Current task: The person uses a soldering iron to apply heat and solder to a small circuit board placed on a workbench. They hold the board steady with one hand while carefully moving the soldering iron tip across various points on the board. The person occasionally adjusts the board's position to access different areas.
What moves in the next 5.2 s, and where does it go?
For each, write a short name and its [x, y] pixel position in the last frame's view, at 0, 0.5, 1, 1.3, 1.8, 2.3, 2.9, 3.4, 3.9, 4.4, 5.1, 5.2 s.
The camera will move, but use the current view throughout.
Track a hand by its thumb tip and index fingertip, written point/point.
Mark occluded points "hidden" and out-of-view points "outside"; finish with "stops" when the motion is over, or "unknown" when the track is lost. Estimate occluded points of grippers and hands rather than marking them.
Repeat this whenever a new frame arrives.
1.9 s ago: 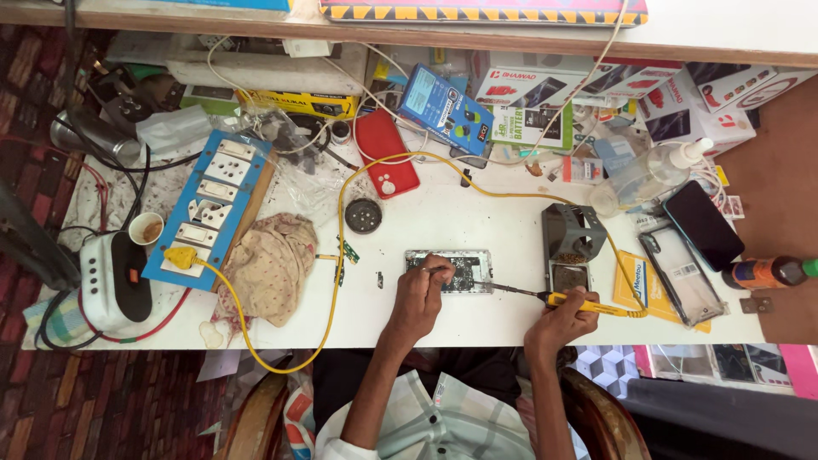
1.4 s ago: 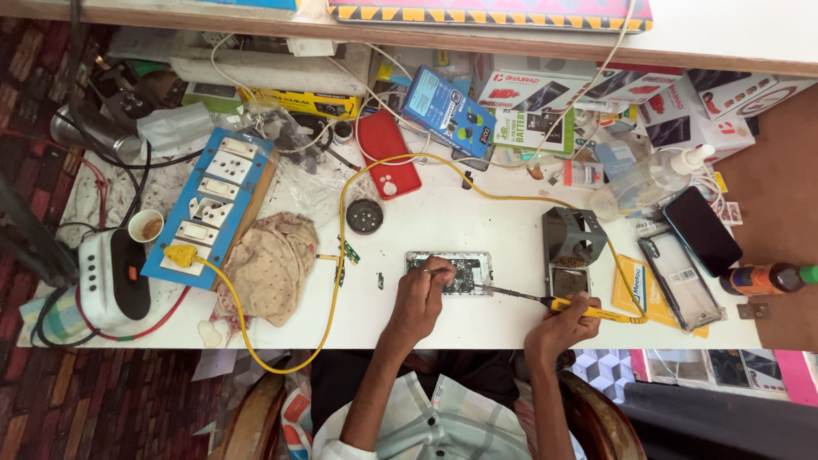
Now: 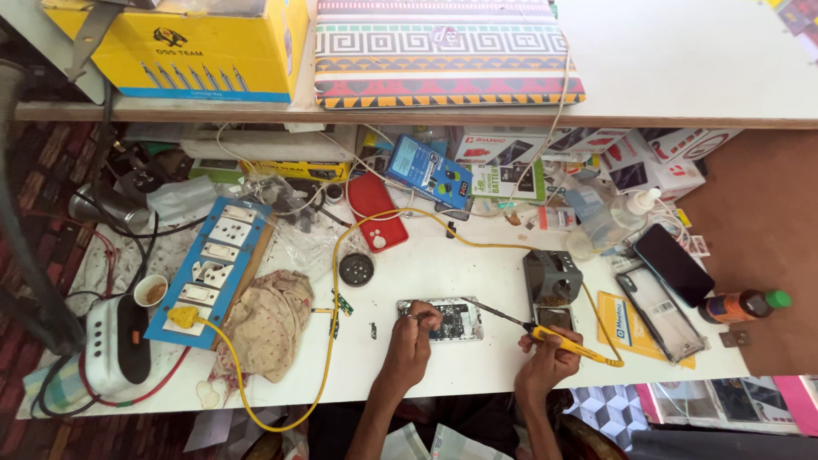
yellow soldering iron: [542, 333] [544, 331] [542, 334] [539, 338] [540, 342] [546, 344] [532, 341] [528, 334] stops
opened phone with exposed circuit board: [438, 319] [438, 319] [439, 326] [436, 327] [436, 331] [435, 330] stops
thin metal tweezers: [418, 316] [414, 320] [415, 314] [402, 318] [418, 336] [403, 300] [404, 320] [403, 324] [401, 323] [404, 328] stops
left hand: [431, 314]/[435, 321] [422, 318]/[431, 327] [428, 311]/[432, 326] [410, 315]/[419, 325] [427, 334]/[440, 341] [398, 290]/[411, 302] [408, 316]/[421, 322] [407, 316]/[419, 324] [412, 321]/[418, 331] [407, 328]/[419, 338] [413, 322]/[418, 337] [413, 322]/[418, 337]
right hand: [558, 330]/[551, 330] [558, 323]/[552, 331] [550, 322]/[547, 332] [551, 326]/[548, 335] [555, 330]/[549, 342] [563, 334]/[562, 341] [545, 328]/[545, 337] [534, 321]/[535, 330] stops

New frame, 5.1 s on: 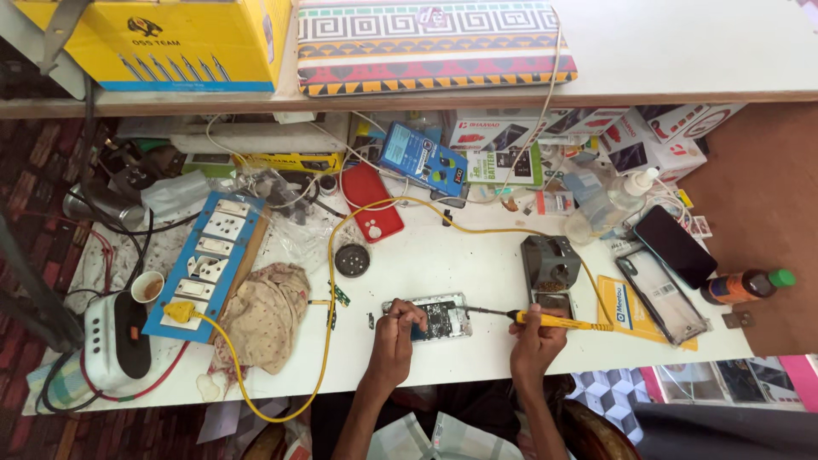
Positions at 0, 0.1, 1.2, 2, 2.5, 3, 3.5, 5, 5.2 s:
left hand: [410, 308]/[416, 323] [410, 308]/[416, 323] [409, 310]/[414, 325] [409, 310]/[414, 325] [408, 309]/[414, 325] [411, 310]/[417, 326] [405, 310]/[416, 306] [409, 310]/[415, 320] [408, 311]/[414, 319]

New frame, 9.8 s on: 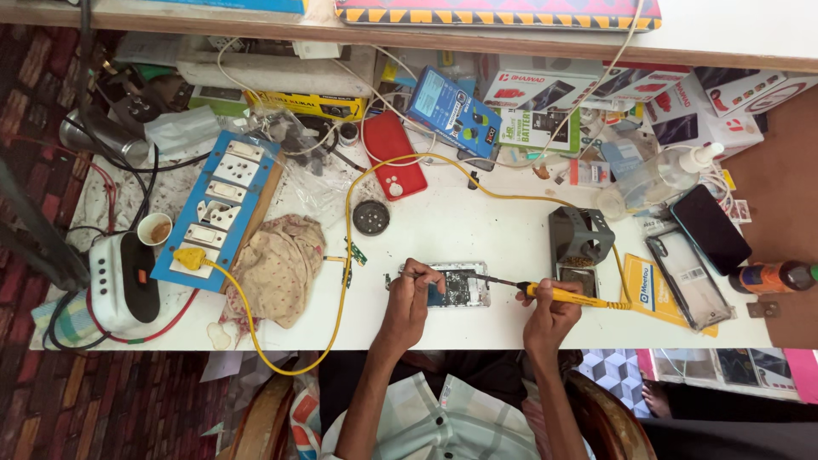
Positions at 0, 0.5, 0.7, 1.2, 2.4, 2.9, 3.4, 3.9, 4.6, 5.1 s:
right hand: [545, 281]/[547, 286] [553, 282]/[556, 288] [556, 284]/[560, 290] [560, 282]/[563, 288] [565, 284]/[568, 291] [562, 282]/[563, 289] [559, 280]/[558, 287] [563, 281]/[563, 289] [560, 279]/[558, 287] [568, 282]/[567, 293]

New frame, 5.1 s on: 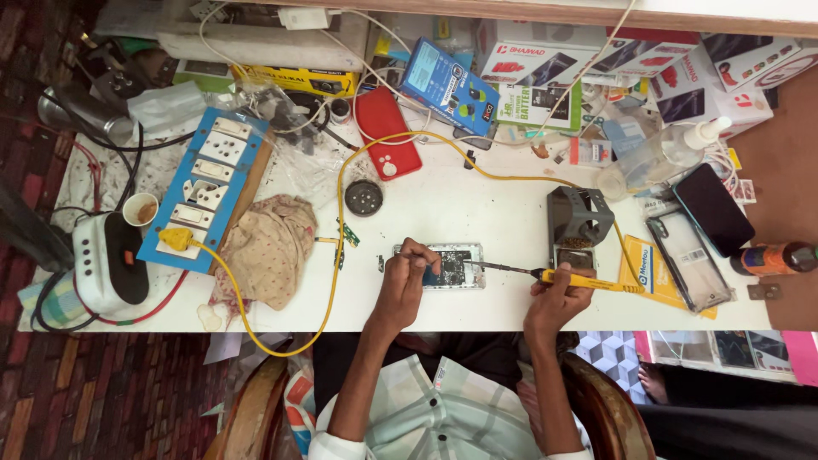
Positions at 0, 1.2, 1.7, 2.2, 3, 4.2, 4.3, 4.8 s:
thin metal tweezers: [409, 256] [410, 258] [411, 259] [410, 261] [410, 261] [412, 229] [414, 236] [403, 224]
left hand: [422, 254]/[431, 265] [427, 254]/[430, 268] [427, 255]/[430, 269] [427, 255]/[430, 270] [426, 255]/[429, 268] [423, 226]/[431, 240] [424, 230]/[431, 239] [412, 218]/[420, 217]

